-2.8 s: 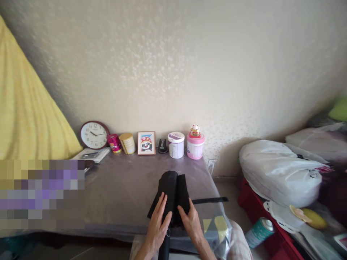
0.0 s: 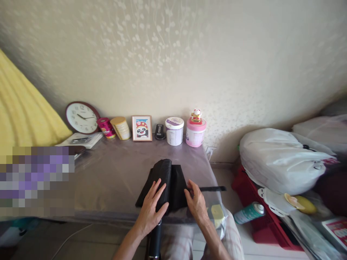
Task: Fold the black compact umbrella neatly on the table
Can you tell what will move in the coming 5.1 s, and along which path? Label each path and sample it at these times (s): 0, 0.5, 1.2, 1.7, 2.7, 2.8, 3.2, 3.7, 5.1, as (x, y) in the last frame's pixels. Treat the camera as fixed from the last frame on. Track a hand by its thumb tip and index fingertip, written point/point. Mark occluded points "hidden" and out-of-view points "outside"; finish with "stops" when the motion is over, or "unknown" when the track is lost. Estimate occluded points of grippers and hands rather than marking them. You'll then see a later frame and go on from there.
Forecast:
left hand: (164, 202)/(166, 184) (163, 201)/(164, 184) (162, 200)/(162, 184) (159, 206)/(154, 182) (166, 172)/(172, 170) (165, 168)/(170, 166) (161, 165)/(163, 158) (158, 210)/(152, 196) (172, 216)/(159, 194)
right hand: (187, 190)/(188, 181) (184, 187)/(185, 180) (169, 193)/(171, 182) (160, 203)/(159, 191) (159, 205)/(153, 204) (162, 200)/(156, 200) (166, 182)/(166, 175) (167, 183)/(168, 175) (177, 172)/(179, 170)

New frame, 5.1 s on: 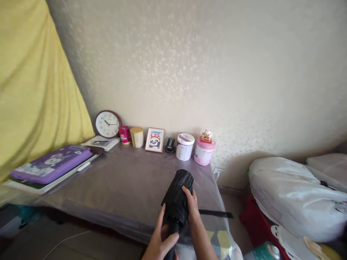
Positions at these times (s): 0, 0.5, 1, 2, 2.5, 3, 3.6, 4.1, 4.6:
black compact umbrella: (177, 202) (181, 200) (185, 198) (188, 201) (191, 201) (190, 202) (192, 203) (192, 205) (192, 207)
left hand: (178, 231)/(165, 206) (185, 237)/(173, 213) (184, 231)/(174, 209) (192, 237)/(187, 221) (198, 238)/(196, 246) (192, 239)/(189, 227) (193, 243)/(190, 230) (196, 244)/(192, 259) unknown
right hand: (185, 186)/(186, 185) (186, 188)/(187, 185) (190, 186)/(190, 184) (190, 188)/(194, 184) (195, 188)/(190, 186) (191, 189)/(195, 186) (195, 189)/(197, 187) (197, 192)/(192, 190) (196, 192)/(196, 190)

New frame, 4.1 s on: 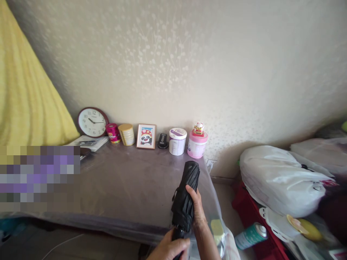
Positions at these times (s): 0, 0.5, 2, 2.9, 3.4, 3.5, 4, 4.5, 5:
black compact umbrella: (185, 199) (185, 201) (182, 204) (178, 208) (170, 200) (169, 199) (171, 197) (174, 204) (173, 205)
right hand: (189, 186)/(185, 184) (188, 186)/(189, 183) (185, 187)/(187, 186) (176, 191)/(175, 195) (186, 193)/(180, 190) (186, 196)/(182, 191) (182, 197)/(177, 198) (174, 201)/(168, 201) (173, 197)/(170, 199)

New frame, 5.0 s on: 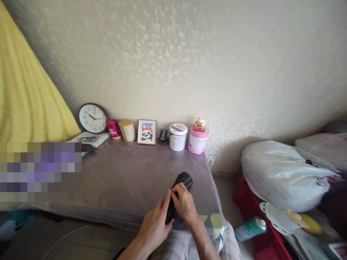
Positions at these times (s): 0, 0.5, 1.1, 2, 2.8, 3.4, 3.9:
black compact umbrella: (174, 200) (173, 200) (172, 197) (169, 205) (169, 205) (165, 204) (165, 200)
left hand: (169, 219)/(170, 192) (169, 217)/(168, 194) (169, 214)/(165, 193) (156, 231)/(163, 204) (155, 229)/(160, 202) (156, 225)/(153, 198) (149, 224)/(152, 199)
right hand: (174, 192)/(171, 194) (174, 193)/(169, 192) (173, 194)/(168, 194) (186, 196)/(181, 192) (186, 193)/(181, 192) (176, 197)/(172, 197) (180, 192)/(176, 190)

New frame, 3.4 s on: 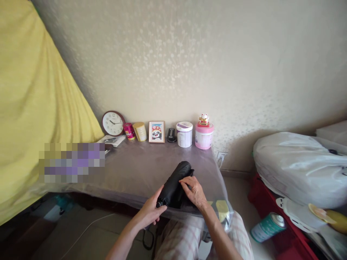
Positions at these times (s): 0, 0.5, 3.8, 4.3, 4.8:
black compact umbrella: (173, 188) (173, 186) hidden (182, 175) (180, 174)

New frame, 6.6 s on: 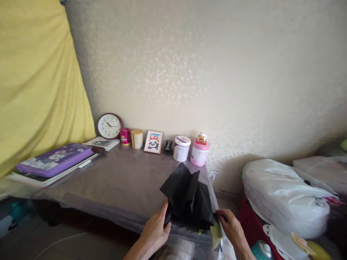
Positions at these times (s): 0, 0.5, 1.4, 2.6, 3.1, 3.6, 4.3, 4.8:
right hand: (220, 213)/(216, 213) (162, 221)/(164, 199) (182, 197)/(177, 185) (185, 168)/(183, 167) (178, 171)/(176, 169) (180, 173)/(179, 173) (179, 170)/(178, 172) (174, 180)/(174, 184)

